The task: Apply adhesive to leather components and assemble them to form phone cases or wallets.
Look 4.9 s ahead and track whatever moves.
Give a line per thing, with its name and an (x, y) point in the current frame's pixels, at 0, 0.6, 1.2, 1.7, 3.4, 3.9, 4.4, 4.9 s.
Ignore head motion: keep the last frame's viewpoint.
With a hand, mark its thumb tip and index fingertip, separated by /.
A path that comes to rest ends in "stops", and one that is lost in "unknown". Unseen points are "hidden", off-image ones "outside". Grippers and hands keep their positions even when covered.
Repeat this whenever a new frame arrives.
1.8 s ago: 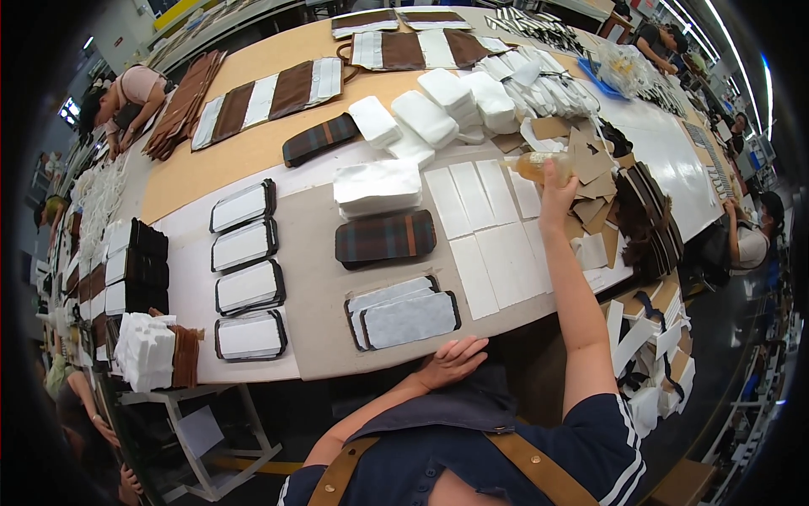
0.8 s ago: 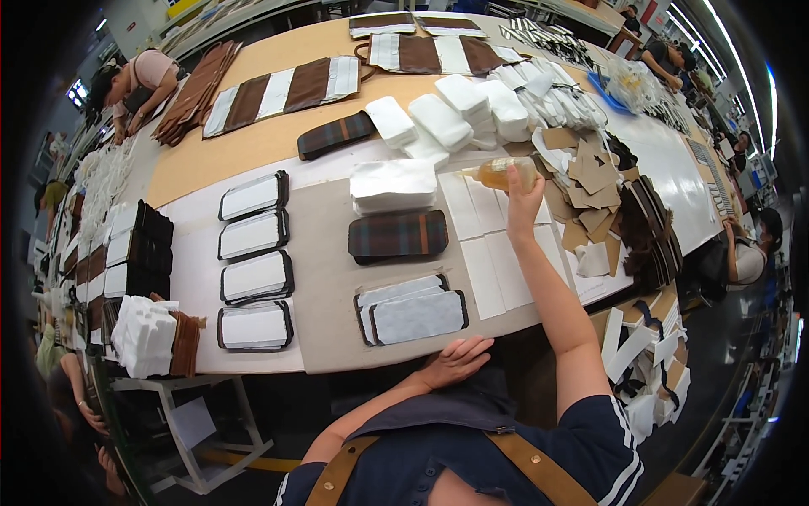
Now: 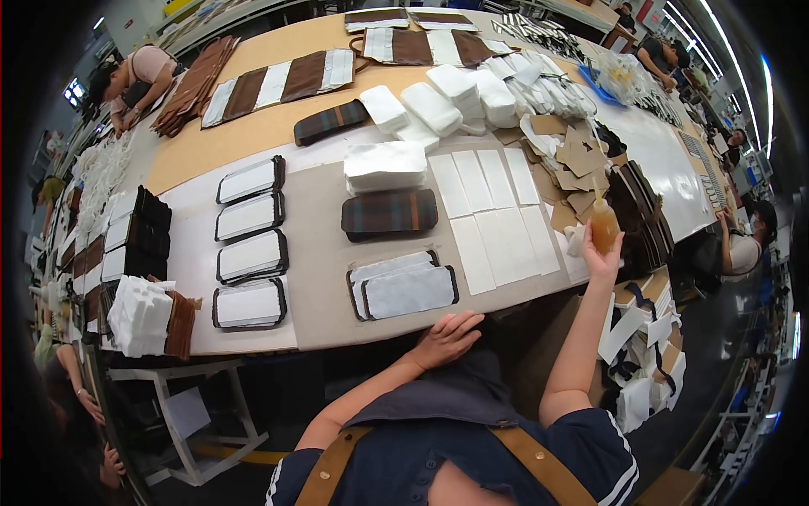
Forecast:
amber glue squeeze bottle: (603, 225) (593, 233) (591, 241) stops
white rectangular strip: (473, 254) (473, 254) (473, 254) (477, 275) (412, 287) (408, 292) stops
left hand: (472, 337)/(476, 333) (469, 332)/(472, 328) (469, 337)/(473, 334) (479, 329)/(484, 302) (359, 304)/(357, 292) (364, 307)/(363, 302) (363, 304)/(362, 300) (374, 310)/(372, 296)
right hand: (621, 227)/(605, 215) (613, 238)/(592, 227) (476, 293)/(493, 254) (492, 315)/(495, 276) (441, 297)/(428, 266) (435, 302)/(423, 272) stops

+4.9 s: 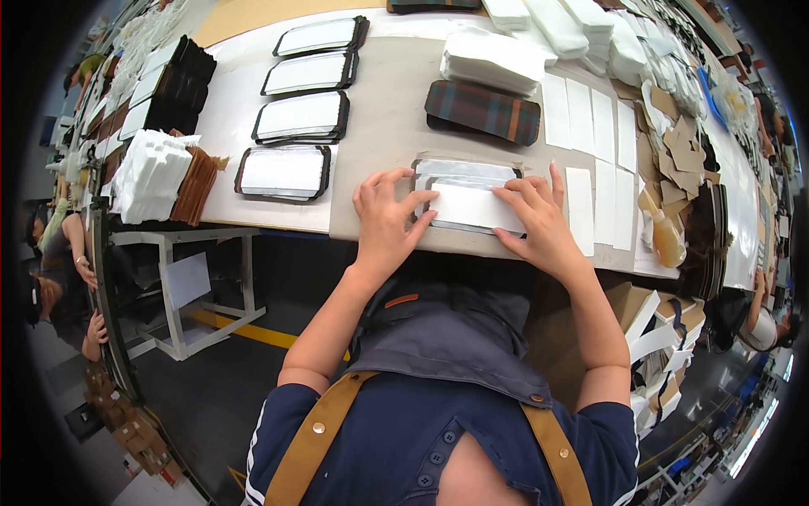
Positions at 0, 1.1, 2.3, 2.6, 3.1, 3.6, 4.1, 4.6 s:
white rectangular strip: (475, 206) (479, 205) (477, 204) (482, 214) (296, 173) (271, 173) stops
white rectangular strip: (580, 210) (580, 210) (580, 210) (580, 210) (580, 210) (575, 220) (540, 258) (468, 231)
plaid leather panel with grey backing: (474, 209) (474, 209) (477, 208) (483, 218) (297, 174) (271, 174) stops
left hand: (430, 213)/(434, 197) (428, 219)/(460, 208) (441, 211)/(437, 177) (438, 211)/(425, 177) (249, 162)/(250, 149) (232, 163)/(213, 151) (456, 223)/(448, 184) (444, 230)/(436, 226)
right hand: (502, 229)/(498, 190) (539, 236)/(530, 216) (533, 196)/(540, 189) (545, 227)/(553, 226) (572, 229)/(581, 213) (561, 265)/(582, 226) (559, 259)/(562, 246) (492, 253)/(501, 207)

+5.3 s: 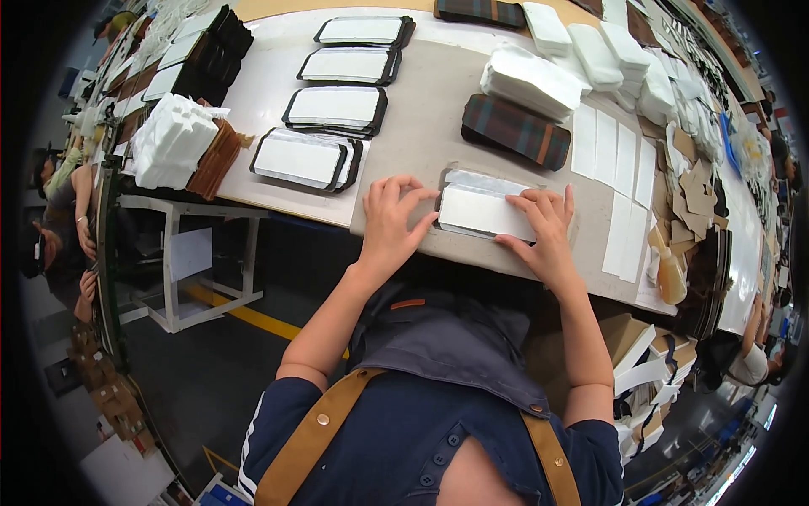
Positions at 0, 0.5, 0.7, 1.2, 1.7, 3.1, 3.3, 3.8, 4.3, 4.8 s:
white rectangular strip: (485, 214) (484, 213) (485, 214) (487, 214) (486, 215) (491, 217) (491, 219) (338, 104) (332, 105) (332, 105)
white rectangular strip: (617, 234) (617, 234) (617, 234) (617, 234) (617, 234) (617, 234) (617, 234) (617, 234) (613, 238) (567, 268)
plaid leather panel with grey backing: (484, 215) (484, 215) (484, 215) (484, 215) (484, 215) (491, 219) (491, 222) (338, 105) stops
left hand: (432, 216)/(434, 196) (426, 209)/(431, 190) (435, 213)/(438, 193) (436, 216)/(441, 198) (435, 218)/(441, 198) (444, 217)/(442, 181) (443, 211)/(434, 175) (285, 94)/(285, 87) (283, 91)/(267, 79) (507, 232)/(515, 204)
right hand: (502, 237)/(513, 199) (502, 236)/(512, 199) (501, 236)/(512, 199) (532, 222)/(536, 199) (533, 223)/(538, 207) (544, 216)/(554, 217) (548, 225)/(556, 229) (583, 239)/(595, 229) (583, 285)/(619, 256) (586, 284)/(592, 278)

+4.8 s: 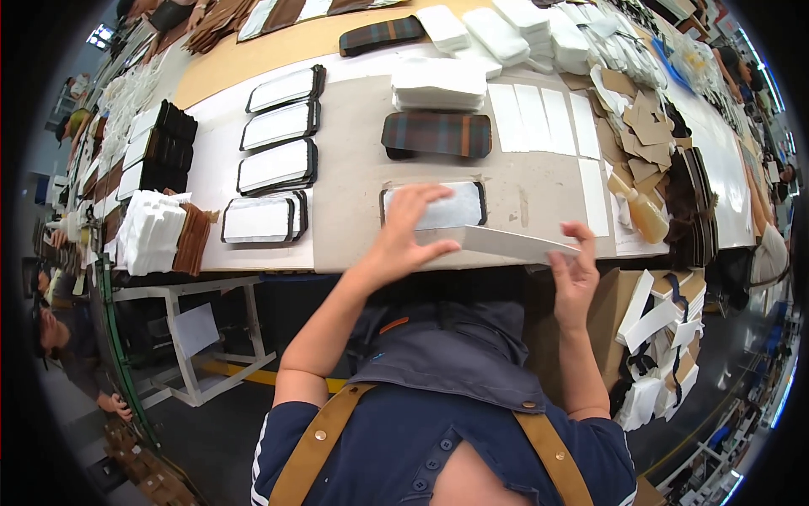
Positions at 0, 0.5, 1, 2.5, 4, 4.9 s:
white rectangular strip: (521, 244) (434, 232) (418, 206) (428, 205) stops
plaid leather panel with grey backing: (442, 206) (442, 206) (442, 206) (442, 206) (442, 206) (426, 210)
left hand: (452, 229)/(450, 201) (420, 238)/(416, 231) (384, 222)/(382, 207) (389, 222)/(386, 205) (424, 253)/(415, 206) (394, 213)/(380, 189)
right hand: (549, 253)/(554, 245) (464, 249)/(465, 207) (452, 220)/(450, 187) (466, 206)/(465, 176) (451, 253)/(461, 201) (480, 198)/(490, 196)

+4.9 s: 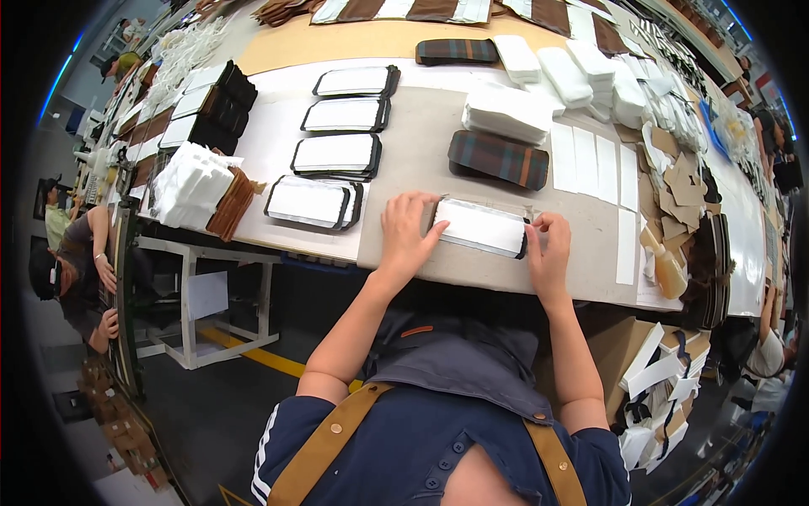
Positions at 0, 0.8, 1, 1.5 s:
white rectangular strip: (482, 228) (474, 246) (462, 229) hidden
plaid leather panel with grey backing: (480, 228) (474, 244) (462, 228) (470, 257)
left hand: (443, 225)/(434, 199) (442, 235)/(441, 222) (416, 226)/(426, 218) (432, 278)/(444, 279)
right hand: (527, 227)/(536, 227) (522, 265)/(533, 261) (507, 267)/(523, 246) (497, 266)/(507, 244)

